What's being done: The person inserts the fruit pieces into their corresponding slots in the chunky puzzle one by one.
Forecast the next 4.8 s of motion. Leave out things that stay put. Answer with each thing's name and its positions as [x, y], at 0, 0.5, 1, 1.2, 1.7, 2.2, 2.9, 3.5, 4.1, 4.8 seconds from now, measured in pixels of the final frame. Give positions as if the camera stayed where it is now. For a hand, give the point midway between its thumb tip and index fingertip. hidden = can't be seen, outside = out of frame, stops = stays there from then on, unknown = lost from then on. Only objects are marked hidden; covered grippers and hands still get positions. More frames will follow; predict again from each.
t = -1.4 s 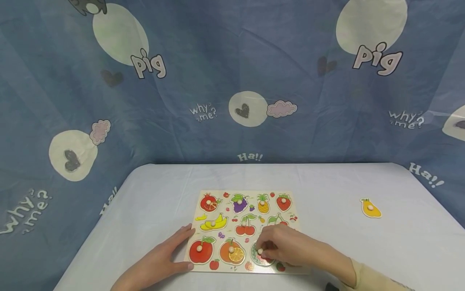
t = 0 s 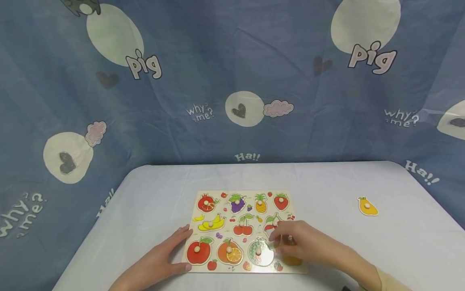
right hand: [267, 246] [255, 251] [251, 254] [251, 253] [253, 250] [265, 244] [285, 234] [309, 222] [330, 211] [350, 203]

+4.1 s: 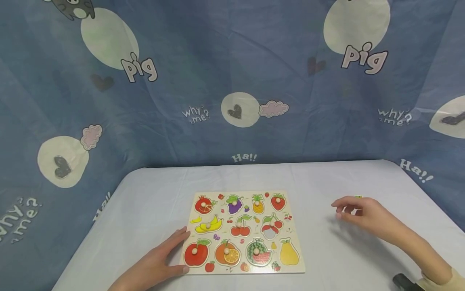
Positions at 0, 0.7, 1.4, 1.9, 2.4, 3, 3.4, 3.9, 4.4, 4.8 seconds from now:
yellow pear puzzle piece: [364, 205] [364, 205] [364, 206] [364, 206] [363, 206] [361, 207] [357, 209] [350, 211] [342, 217] [336, 222]
right hand: [326, 210] [346, 202] [352, 205] [353, 206] [354, 207] [351, 208] [346, 209] [340, 212] [333, 217] [325, 222]

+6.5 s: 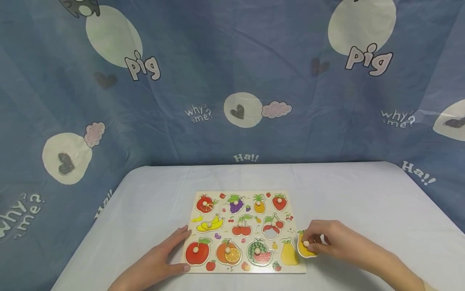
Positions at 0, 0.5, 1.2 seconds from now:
yellow pear puzzle piece: [307, 245] [300, 251] [293, 254]
right hand: [298, 246] [291, 251] [285, 254]

